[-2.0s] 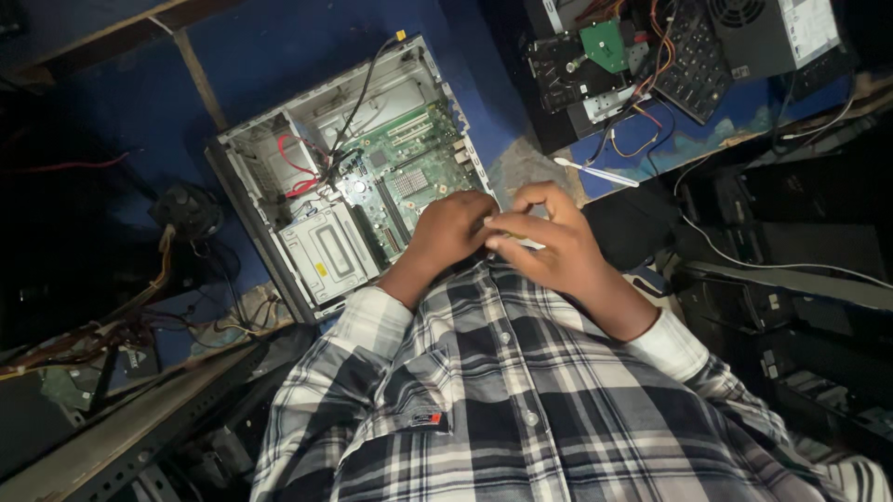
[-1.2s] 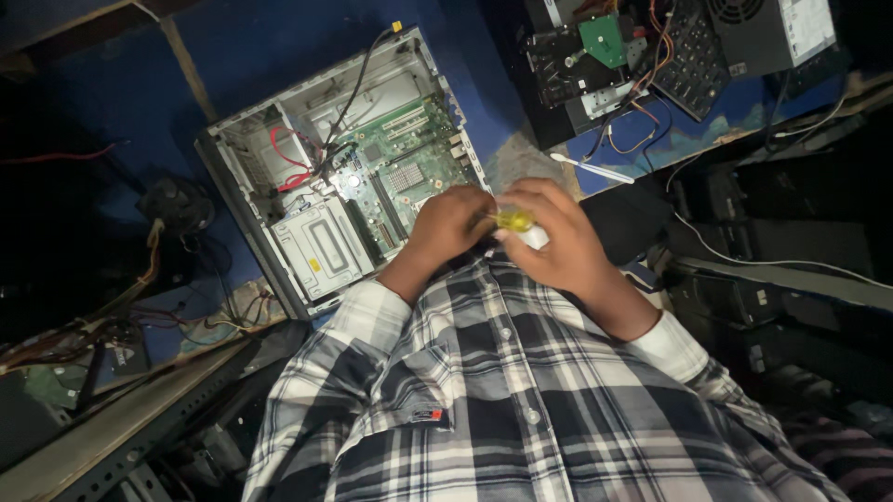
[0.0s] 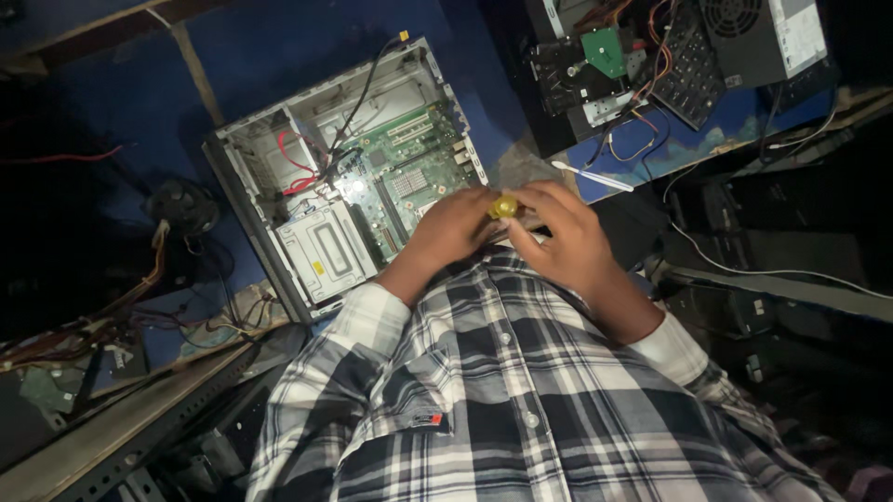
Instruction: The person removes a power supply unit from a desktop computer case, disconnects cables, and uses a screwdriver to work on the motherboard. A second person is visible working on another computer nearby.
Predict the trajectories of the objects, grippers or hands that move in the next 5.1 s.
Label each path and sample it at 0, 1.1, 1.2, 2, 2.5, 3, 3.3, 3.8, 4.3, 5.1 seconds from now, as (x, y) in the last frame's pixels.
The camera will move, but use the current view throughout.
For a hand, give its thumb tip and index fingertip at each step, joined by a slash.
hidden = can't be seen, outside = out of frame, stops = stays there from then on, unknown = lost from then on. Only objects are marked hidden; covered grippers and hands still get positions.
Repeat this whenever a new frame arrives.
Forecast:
yellow-handled screwdriver: (504, 206) (499, 210) (498, 211) (467, 213) (476, 217) (459, 220) (470, 223) (475, 221) stops
left hand: (499, 227)/(501, 201) (441, 213)/(450, 202) (453, 224)/(458, 208) (464, 233)/(469, 205) (473, 225)/(464, 201) (472, 233)/(473, 199) (470, 234)/(470, 206) (478, 234)/(479, 213) (485, 230)/(486, 208) (483, 234)/(486, 203)
right hand: (509, 224)/(511, 188) (506, 224)/(518, 207) (500, 216)/(507, 202) (492, 220)/(478, 240) (458, 229)/(465, 195) (462, 237)/(451, 206) (470, 245)/(471, 219) (488, 257)/(441, 225) (471, 253)/(464, 189) (489, 256)/(459, 244)

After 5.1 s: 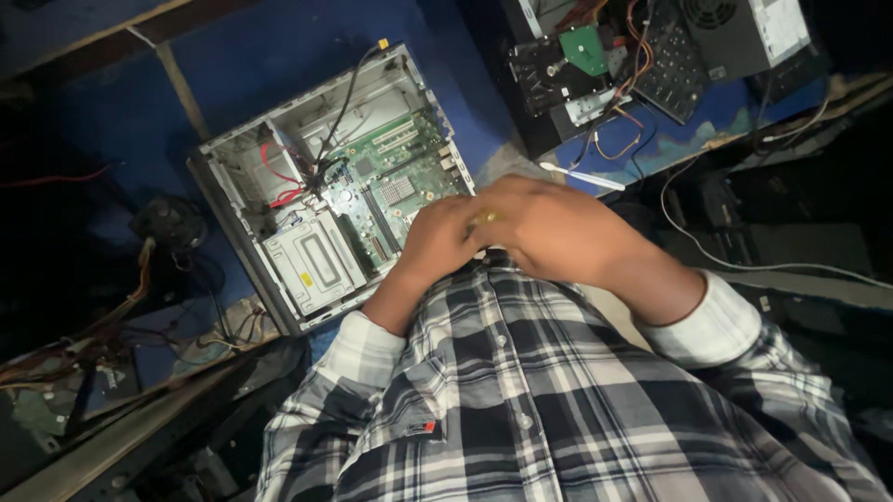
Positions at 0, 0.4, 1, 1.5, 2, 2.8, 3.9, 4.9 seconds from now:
yellow-handled screwdriver: (490, 218) (491, 216) (493, 214) (495, 212) (567, 193) (580, 192) (479, 181) (443, 188)
left hand: (490, 233)/(491, 203) (489, 231)/(486, 213) (479, 228)/(478, 212) (480, 225)/(480, 204) (397, 221)/(393, 188) (410, 208)/(421, 199) (464, 221)/(464, 204) (447, 242)/(448, 226)
right hand: (500, 252)/(470, 242) (490, 252)/(461, 212) (490, 241)/(454, 213) (491, 232)/(479, 188) (603, 203)/(629, 165) (656, 186)/(689, 165) (508, 195)/(488, 207) (505, 204)/(499, 201)

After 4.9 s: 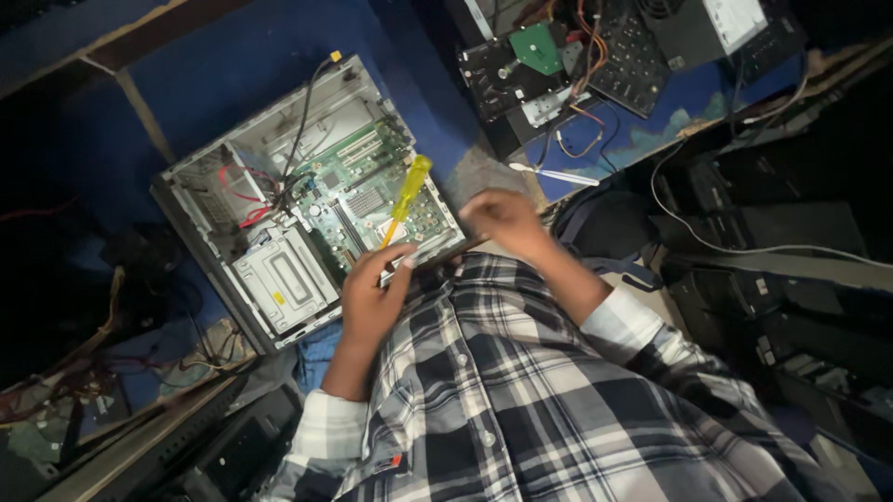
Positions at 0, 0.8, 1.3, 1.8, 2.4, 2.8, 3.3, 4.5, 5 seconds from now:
yellow-handled screwdriver: (400, 209) (362, 229) (329, 229) (345, 212) (391, 237) (397, 235) (395, 237) (412, 267) (408, 264)
left hand: (408, 263)/(409, 247) (373, 276)/(373, 266) (354, 283)/(333, 276) (358, 252)/(353, 239) (387, 257)/(388, 246) (399, 257)/(395, 245) (397, 258)/(395, 246) (402, 266)/(400, 257) (403, 275)/(404, 262)
right hand: (470, 217)/(465, 214) (475, 148)/(472, 136) (468, 137)/(473, 134) (346, 250)/(318, 213) (381, 262)/(367, 237) (384, 262)/(374, 236) (387, 263)/(376, 235) (382, 295)/(386, 282) (385, 304)/(426, 285)

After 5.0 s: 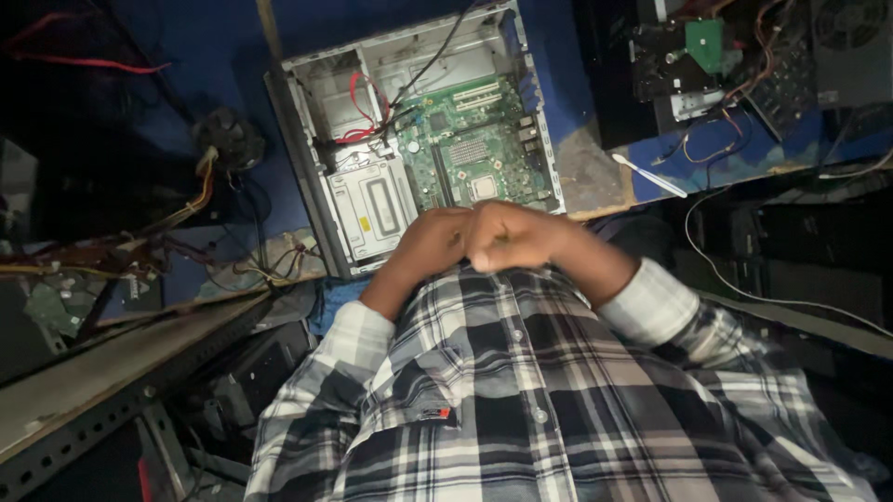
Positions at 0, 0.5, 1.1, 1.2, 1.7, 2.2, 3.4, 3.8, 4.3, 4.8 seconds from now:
yellow-handled screwdriver: (494, 228) (492, 224) (507, 230) (501, 233) (500, 238) (501, 251) (481, 230) (486, 234) (488, 235) (483, 218)
right hand: (478, 258)/(514, 253) (475, 232)/(474, 237) (477, 247)/(500, 242) (476, 258)/(503, 248) (472, 268)/(483, 243) (485, 288)/(509, 266) (500, 357)/(513, 322) outside/(657, 485) (569, 324)/(597, 331) (477, 230)/(492, 209)

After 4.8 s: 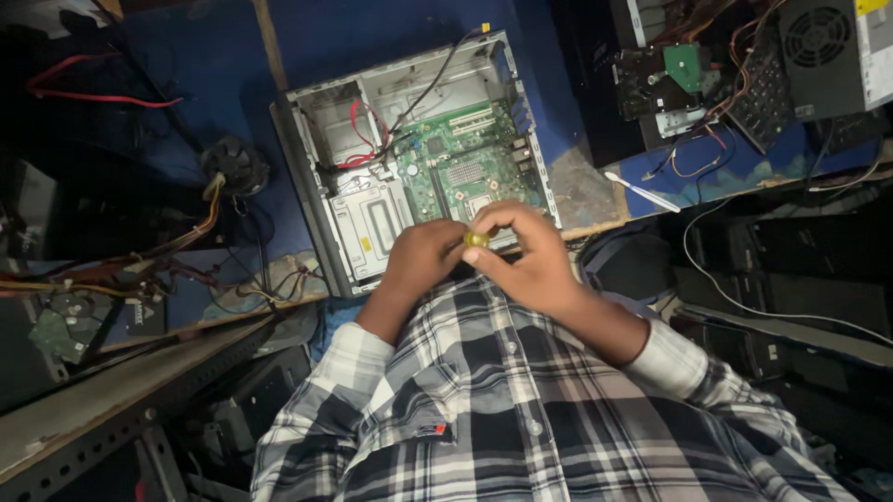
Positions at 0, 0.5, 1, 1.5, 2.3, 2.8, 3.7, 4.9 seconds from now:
yellow-handled screwdriver: (476, 240) (474, 247) (496, 244) (489, 238) (481, 244) (478, 244) (469, 250) (436, 268)
right hand: (468, 253)/(482, 233) (473, 259)/(444, 235) (481, 251)/(487, 257) (466, 254)/(485, 228) (485, 261)/(465, 225) (481, 260)/(457, 221) (479, 260)/(457, 238) (482, 248)/(467, 226)

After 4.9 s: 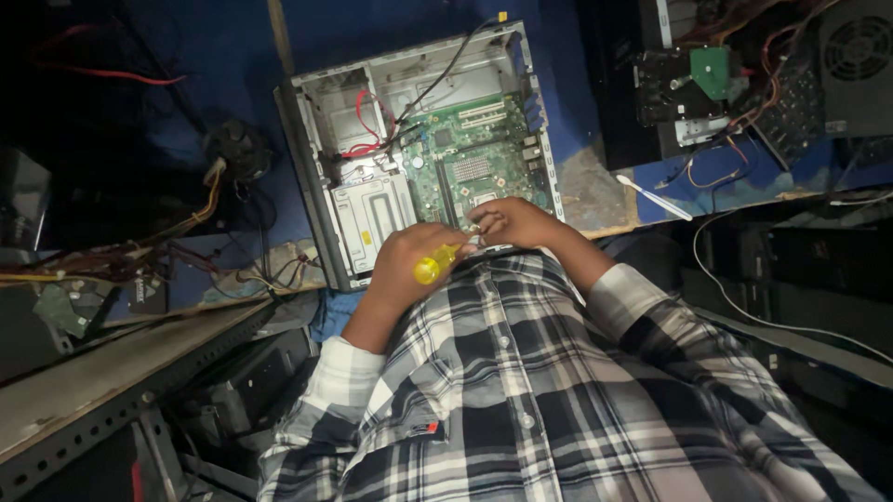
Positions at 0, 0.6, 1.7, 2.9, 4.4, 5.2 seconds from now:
yellow-handled screwdriver: (438, 261) (423, 258) (421, 263) (436, 234) (434, 254) hidden
left hand: (472, 252)/(464, 244) (467, 238)/(466, 234) (458, 229)/(450, 227) (433, 249)/(435, 228) (431, 253)/(432, 238) (435, 264)/(429, 230)
right hand: (485, 243)/(471, 220) (544, 176)/(542, 165) (573, 102)/(563, 123) (444, 248)/(418, 220) (431, 271)/(408, 250) (408, 249)/(448, 258)

